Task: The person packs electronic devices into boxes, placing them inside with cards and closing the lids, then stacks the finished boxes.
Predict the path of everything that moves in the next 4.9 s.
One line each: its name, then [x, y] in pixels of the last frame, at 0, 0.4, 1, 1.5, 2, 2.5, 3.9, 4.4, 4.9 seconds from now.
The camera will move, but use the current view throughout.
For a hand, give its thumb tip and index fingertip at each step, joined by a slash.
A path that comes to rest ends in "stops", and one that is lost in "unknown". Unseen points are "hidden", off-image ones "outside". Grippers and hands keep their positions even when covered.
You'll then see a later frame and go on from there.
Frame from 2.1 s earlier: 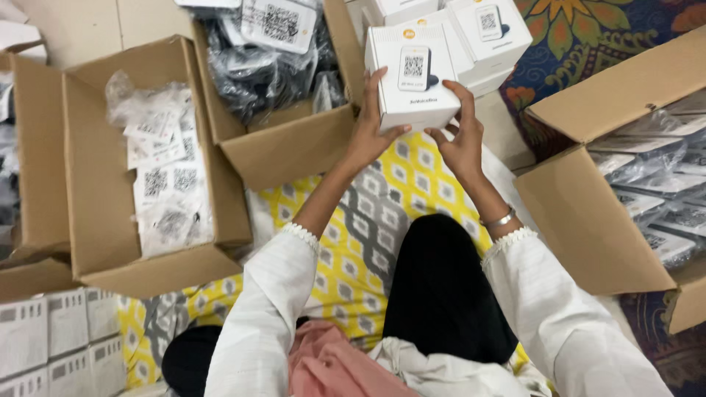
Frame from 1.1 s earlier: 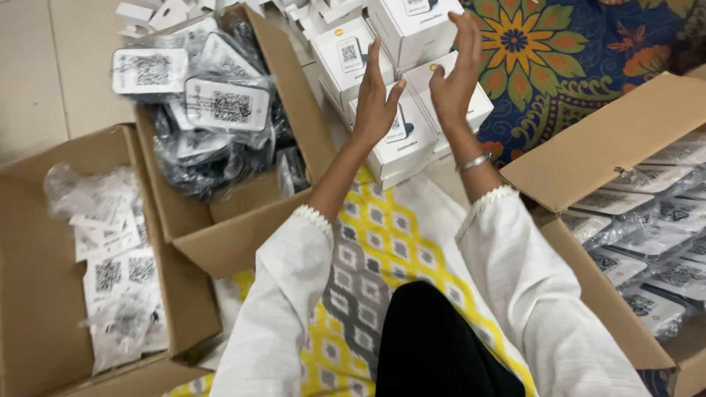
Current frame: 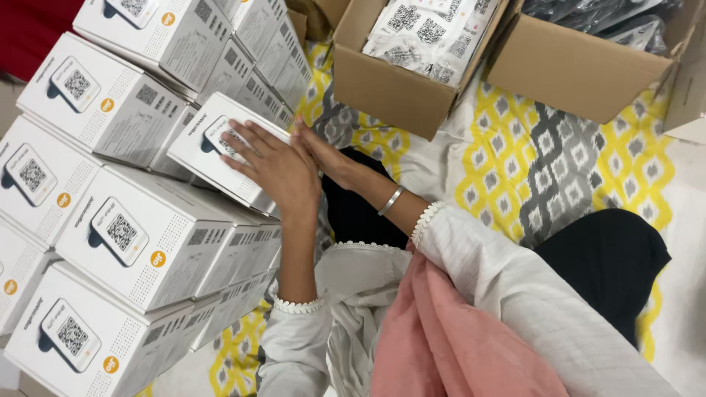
white product box: [229, 149] [395, 142] [515, 153] [492, 163] [523, 157] [530, 157] [503, 167] [504, 160] [504, 160]
plastic-wrapped QR device: [676, 42] [676, 42] [676, 42] [676, 42] [676, 42] [676, 42] [676, 42] [676, 42] [621, 46]
left hand: [298, 131]/[246, 123] [451, 163]/[430, 132] [473, 154]/[470, 163] [458, 167]/[445, 163] [504, 158]/[509, 160] [533, 179]/[534, 144] [502, 212]/[475, 194] [582, 114]/[573, 117] [599, 96]/[602, 97]
right hand: [304, 124]/[290, 138] [449, 148]/[425, 138] [577, 150]/[548, 151] [528, 177]/[537, 167] [526, 191]/[547, 145] [571, 158]/[567, 154] [540, 141]/[587, 114] [609, 100]/[619, 89] [614, 56]/[630, 50]

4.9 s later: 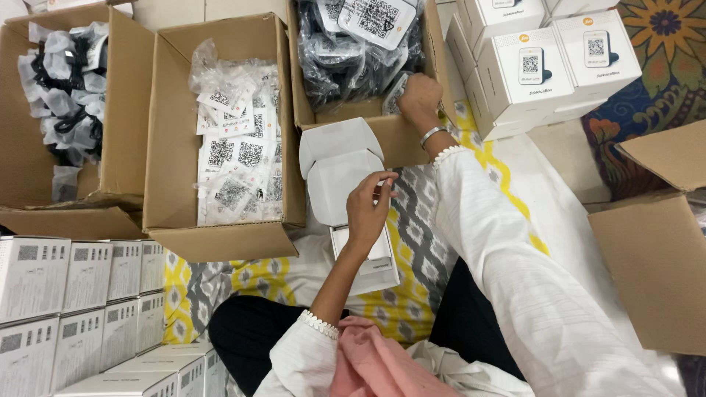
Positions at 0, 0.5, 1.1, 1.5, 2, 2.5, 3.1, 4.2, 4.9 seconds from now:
plastic-wrapped QR device: [400, 95] [439, 160] [385, 260] [386, 284] [395, 297] [385, 294] [394, 300] [359, 269] [384, 265]
left hand: [391, 179]/[395, 176] [373, 190]/[367, 164] [363, 249]/[371, 225] [360, 266]/[374, 240] [370, 260]/[375, 252] [359, 252]/[364, 254] [403, 312]/[389, 276] [347, 265]/[352, 260] [392, 253]/[369, 210]
right hand: [404, 99]/[412, 88] [431, 202]/[438, 177] [406, 278]/[401, 236] [417, 265]/[397, 242] [392, 253]/[386, 250] [385, 264]/[383, 257] [391, 274]/[378, 260] [405, 242]/[394, 250] [409, 256]/[394, 254]

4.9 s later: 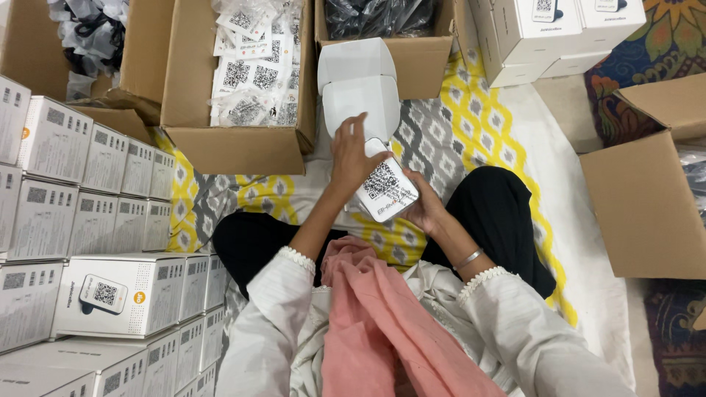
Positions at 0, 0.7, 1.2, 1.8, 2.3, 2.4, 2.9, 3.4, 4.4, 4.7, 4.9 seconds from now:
plastic-wrapped QR device: [383, 183] [364, 171] [364, 172] [368, 172] [366, 176] [366, 177] [374, 171] [374, 171] [374, 171] [374, 171] hidden
QR code card: hidden hidden hidden hidden hidden hidden hidden [269, 52] [249, 50] [338, 111] [371, 164]
left hand: [393, 166]/[374, 122] [356, 186]/[351, 176] [359, 191]/[347, 173] [362, 202]/[352, 175] [351, 182]/[345, 164] [320, 151]/[318, 146] [256, 89]/[269, 75] [273, 84]/[276, 78] [230, 51]/[233, 55] [309, 105]/[316, 111] [354, 161]/[349, 160]
right hand: [409, 172]/[393, 175] [383, 167]/[374, 173] [384, 170]/[376, 177] [378, 183]/[380, 165] [370, 182]/[364, 159] [346, 165]/[339, 149] [272, 109]/[268, 108] [269, 104]/[269, 104] [302, 143]/[296, 121] [360, 121]/[383, 84] [379, 163]/[381, 132]

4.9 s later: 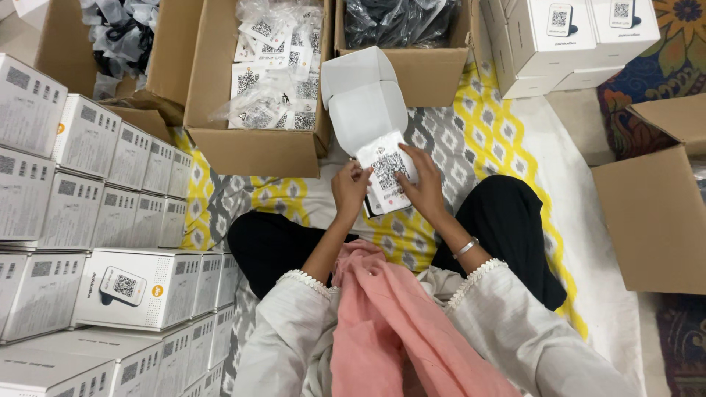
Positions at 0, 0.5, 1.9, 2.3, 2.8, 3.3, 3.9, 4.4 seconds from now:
white product box: [384, 179] [384, 179] [387, 184] [388, 184] [388, 185] [387, 196] [389, 188] [385, 160]
QR code card: [387, 173] [383, 180] [391, 205] [391, 205] [391, 205] hidden hidden hidden
left hand: [370, 169]/[365, 168] [347, 157]/[340, 156] [345, 153]/[359, 153] [349, 154]/[361, 156] [351, 159]/[361, 157] [367, 180]/[348, 162] [364, 169]/[356, 169] [348, 131]/[365, 139]
right hand: [395, 173]/[400, 143] [395, 190]/[372, 168] [426, 152]/[411, 156] [427, 147]/[410, 157] [419, 142]/[407, 154] [398, 178]/[407, 159] [405, 174]/[409, 174] [409, 125]/[400, 128]

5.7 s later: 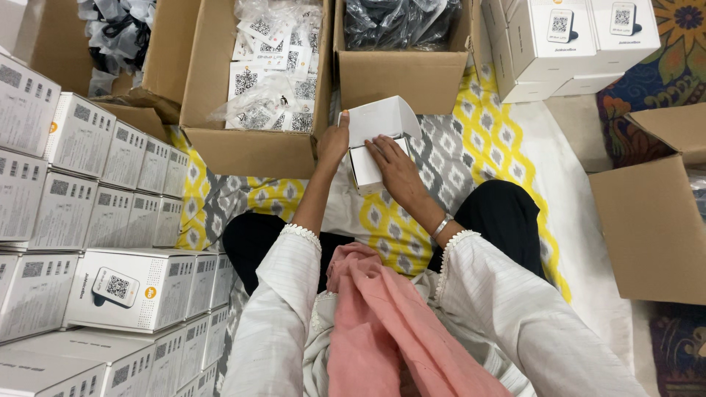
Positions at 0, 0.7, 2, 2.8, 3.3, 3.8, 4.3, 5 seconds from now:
white product box: [378, 152] [377, 152] [380, 162] [482, 98] outside outside outside hidden
white product box: [128, 289] [128, 289] [128, 289] [128, 289] [128, 289] [128, 289] [128, 289] [151, 262]
left hand: [344, 112]/[341, 132] [341, 110]/[345, 132] [359, 169]/[362, 145] [467, 140]/[441, 94] outside [530, 1]/outside [380, 69]/[366, 38] [192, 226]/[149, 238]
right hand: [387, 165]/[369, 140] [381, 163]/[365, 143] [398, 152]/[409, 141] [473, 150]/[504, 100] outside outside [392, 56]/[397, 27] [197, 219]/[197, 221]

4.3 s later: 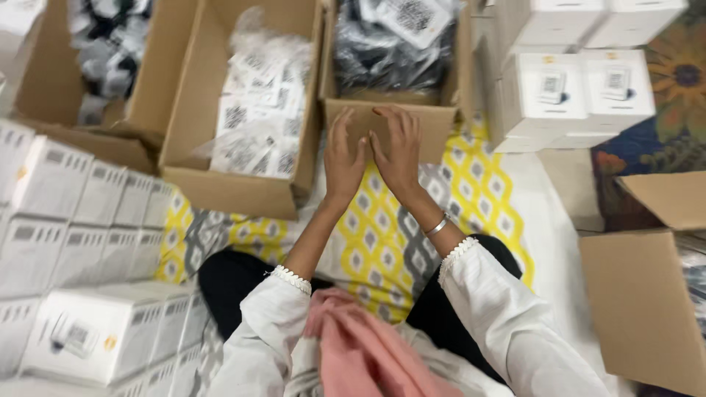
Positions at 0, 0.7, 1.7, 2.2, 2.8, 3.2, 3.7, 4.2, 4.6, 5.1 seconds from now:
white product box: [90, 333] [113, 320] [291, 257] [393, 263] [359, 243] [344, 256] [351, 249] [359, 248] [362, 245] [360, 239]
left hand: [362, 140]/[349, 111] [160, 289]/[115, 300] [214, 266]/[206, 253] [364, 251]/[366, 245] [348, 254]/[341, 255] [313, 258]/[313, 254] [333, 246]/[341, 257] [368, 263]/[359, 259] [379, 247]/[367, 255] [399, 64]/[394, 50]
right hand: [373, 132]/[379, 106] [167, 281]/[170, 275] [326, 236]/[312, 232] [416, 229]/[420, 212] [384, 251]/[394, 214] [362, 302]/[362, 241] [378, 265]/[379, 236] [410, 206]/[410, 201] [385, 202]/[403, 178] [409, 146]/[430, 122]

